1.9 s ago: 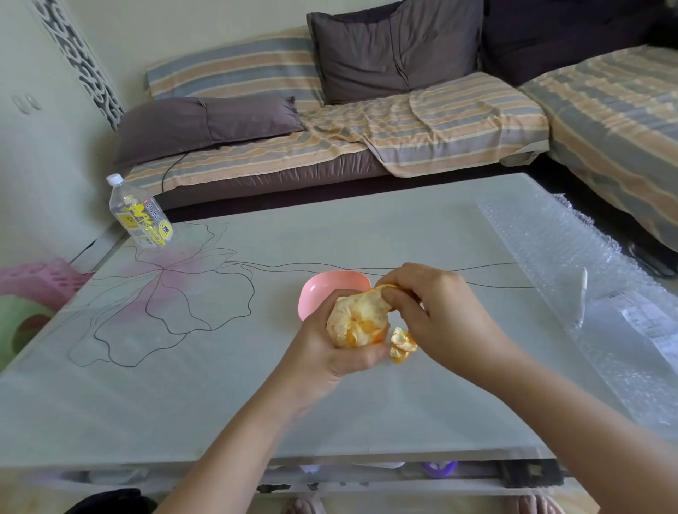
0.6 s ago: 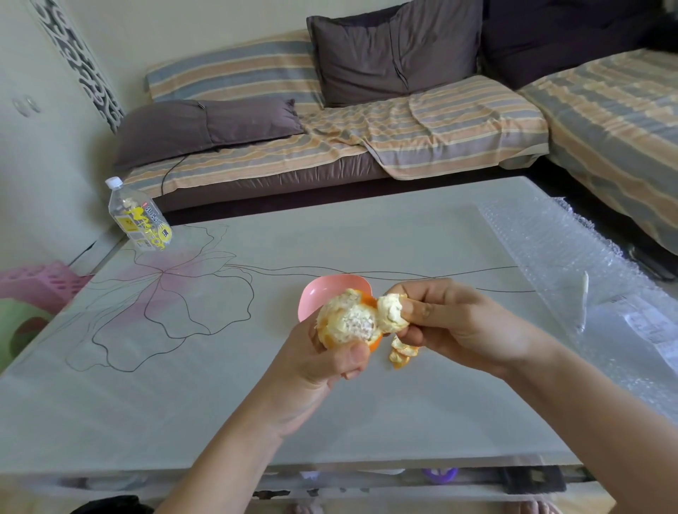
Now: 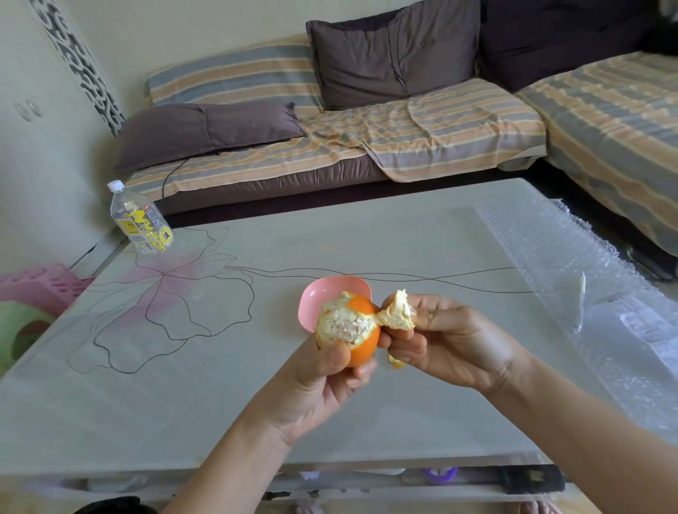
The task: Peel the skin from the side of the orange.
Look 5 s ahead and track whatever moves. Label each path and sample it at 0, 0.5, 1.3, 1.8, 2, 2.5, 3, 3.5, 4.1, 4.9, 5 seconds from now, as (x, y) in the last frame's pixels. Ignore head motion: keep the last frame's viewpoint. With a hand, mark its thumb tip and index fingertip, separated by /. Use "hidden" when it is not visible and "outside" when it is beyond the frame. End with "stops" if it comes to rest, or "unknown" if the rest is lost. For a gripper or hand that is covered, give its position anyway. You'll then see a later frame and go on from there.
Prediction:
partly peeled orange: (349, 330) (334, 323) (362, 333) (383, 346) (385, 345) (385, 350) (384, 346) (354, 346) (350, 343) (388, 338) (392, 338)
large orange peel piece: (396, 312) (411, 333) hidden hidden hidden hidden hidden (411, 336) hidden hidden hidden
left hand: (356, 357)/(384, 332) (360, 339)/(357, 319) (395, 373)/(384, 319) (413, 352)/(407, 333) (414, 350)/(409, 332) (412, 351)/(409, 341) (401, 351)/(419, 333) (374, 355)/(380, 337) (373, 362)/(364, 337) (421, 362)/(410, 331) (421, 366)/(415, 333)
right hand: (392, 310)/(387, 325) (421, 328)/(411, 330) (377, 345)/(360, 306) (411, 353)/(392, 341) (412, 343)/(394, 337) (417, 342)/(426, 356) (413, 309)/(396, 320) (415, 310)/(401, 319) (370, 340)/(360, 313) (399, 338)/(393, 326) (406, 337)/(387, 313)

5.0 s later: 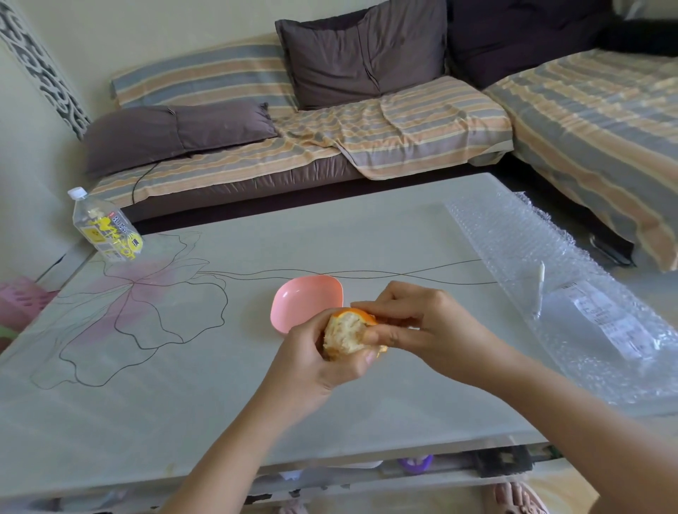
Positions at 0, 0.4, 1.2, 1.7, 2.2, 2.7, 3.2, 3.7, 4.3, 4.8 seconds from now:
partly peeled orange: (350, 334) (350, 341) (356, 326) (339, 333) (314, 348) (337, 353) (349, 350) (348, 343) (371, 330) (372, 307)
left hand: (376, 359)/(374, 328) (373, 369)/(369, 347) (371, 339)/(376, 326) (357, 359)/(352, 320) (340, 364)/(330, 340) (366, 376)/(355, 344) (377, 376)/(365, 343) (371, 372)/(365, 336) (394, 362)/(393, 320) (393, 348)/(382, 281)
right hand: (362, 332)/(346, 310) (373, 310)/(379, 329) (383, 277)/(390, 309) (382, 300)/(381, 319) (331, 342)/(323, 308) (367, 361)/(353, 344) (361, 368)/(343, 331) (364, 340)/(348, 324) (400, 309)/(385, 318) (420, 250)/(409, 256)

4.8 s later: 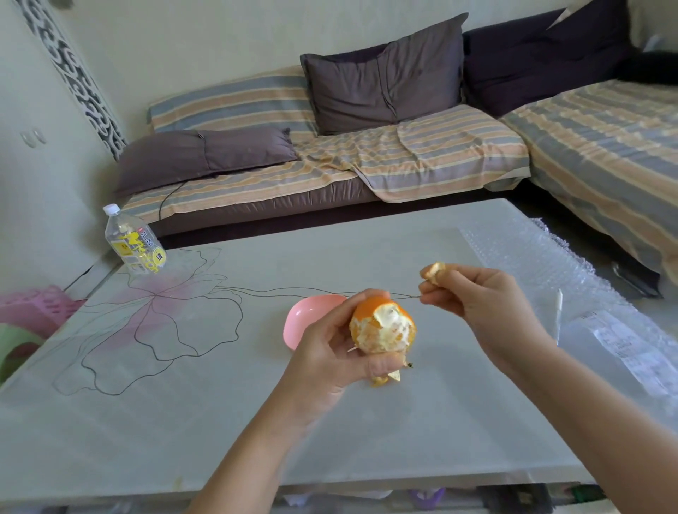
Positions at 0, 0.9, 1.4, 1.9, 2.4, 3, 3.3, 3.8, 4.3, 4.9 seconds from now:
partly peeled orange: (382, 327) (321, 349) (335, 350) (336, 344) (333, 339) (340, 343) (338, 339) (348, 343) (353, 338) (346, 334)
left hand: (402, 369)/(393, 303) (358, 362)/(340, 334) (364, 369)/(355, 342) (362, 347)/(355, 330) (359, 340)/(354, 317) (365, 365)/(357, 319) (365, 356)/(353, 312) (372, 357)/(359, 319) (374, 341)/(359, 310) (361, 342)/(350, 310)
right hand: (432, 273)/(421, 279) (350, 347)/(338, 325) (349, 360)/(338, 322) (363, 352)/(352, 337) (358, 335)/(337, 321) (367, 341)/(357, 338) (361, 347)/(336, 321) (371, 343)/(354, 331) (382, 326)/(394, 353) (385, 312)/(371, 317)

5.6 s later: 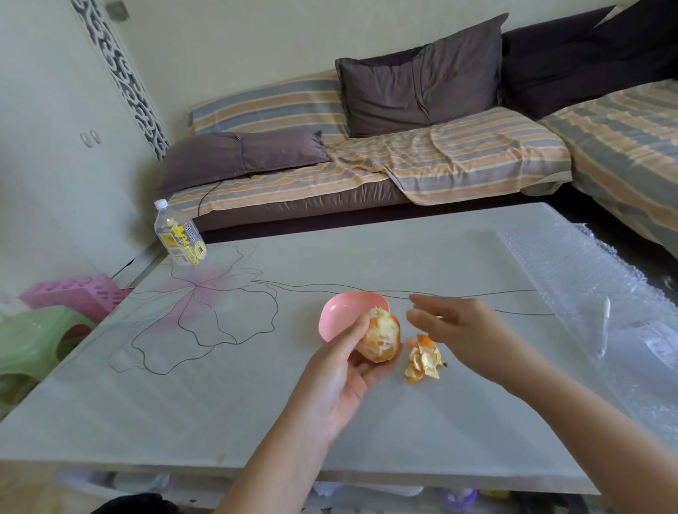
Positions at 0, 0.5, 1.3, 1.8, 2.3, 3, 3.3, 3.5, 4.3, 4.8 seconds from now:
partly peeled orange: (378, 335) (401, 329) (388, 322) (399, 327) (393, 319) (390, 323) (388, 326) (374, 328) (311, 319) (332, 340)
left hand: (371, 319)/(384, 322) (413, 338)/(400, 296) (401, 334)/(395, 288) (413, 339)/(403, 289) (402, 327)/(396, 287) (408, 314)/(401, 302) (385, 318)/(395, 309) (388, 326)/(385, 304) (298, 296)/(320, 305) (328, 325)/(340, 327)
right hand: (409, 312)/(404, 305) (422, 332)/(400, 317) (418, 324)/(398, 305) (431, 315)/(408, 312) (421, 298)/(404, 307) (420, 294)/(410, 310) (409, 295)/(399, 314) (400, 295)/(388, 309) (363, 291)/(349, 304) (430, 337)/(413, 330)

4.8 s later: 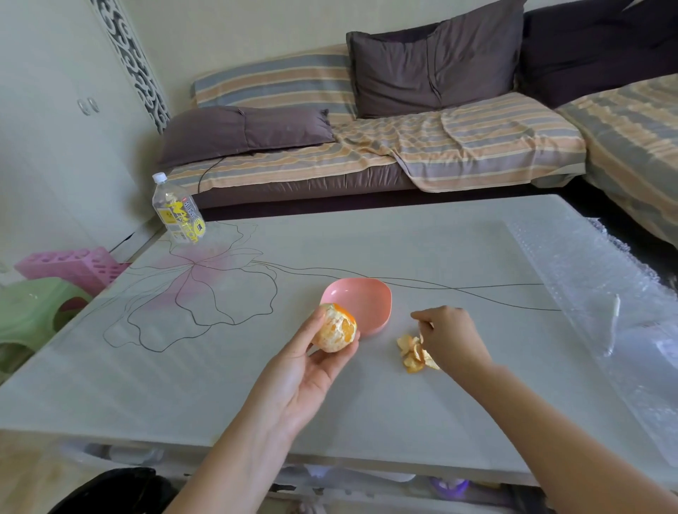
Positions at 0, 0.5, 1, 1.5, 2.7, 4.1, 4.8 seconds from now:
partly peeled orange: (334, 327) (368, 320) (396, 307) (404, 299) (423, 311) (375, 321) (394, 315)
left hand: (331, 312)/(342, 315) (378, 326)/(376, 297) (427, 326)/(397, 274) (437, 325)/(405, 267) (450, 344)/(427, 275) (366, 303)/(384, 305) (419, 327)/(400, 291)
right hand: (433, 328)/(416, 320) (384, 319)/(377, 308) (439, 302)/(419, 316) (434, 313)/(423, 287) (450, 303)/(459, 315) (404, 297)/(399, 303) (416, 325)/(406, 301)

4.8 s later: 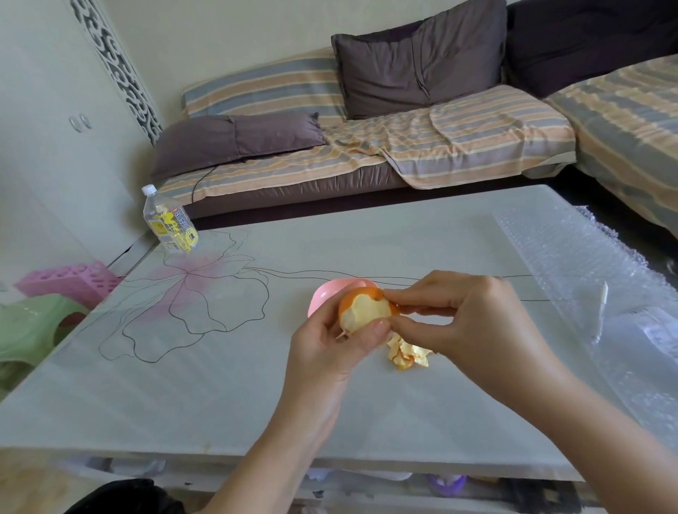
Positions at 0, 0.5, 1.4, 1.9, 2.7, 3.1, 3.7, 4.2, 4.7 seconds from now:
partly peeled orange: (366, 314) (370, 309) (389, 308) (399, 315) (379, 318) (375, 329) (363, 353) (377, 338) (379, 323)
left hand: (389, 324)/(375, 289) (399, 326)/(375, 280) (420, 335)/(400, 279) (417, 342)/(410, 292) (387, 329)/(390, 290) (387, 346)/(388, 306) (392, 385)/(376, 325) (411, 371)/(389, 314) (407, 346)/(385, 293)
right hand: (387, 323)/(376, 299) (405, 309)/(396, 311) (424, 311)/(418, 306) (428, 322)/(409, 292) (427, 271)/(420, 287) (423, 302)/(411, 308) (367, 355)/(355, 319) (388, 344)/(380, 325) (413, 342)/(413, 337)

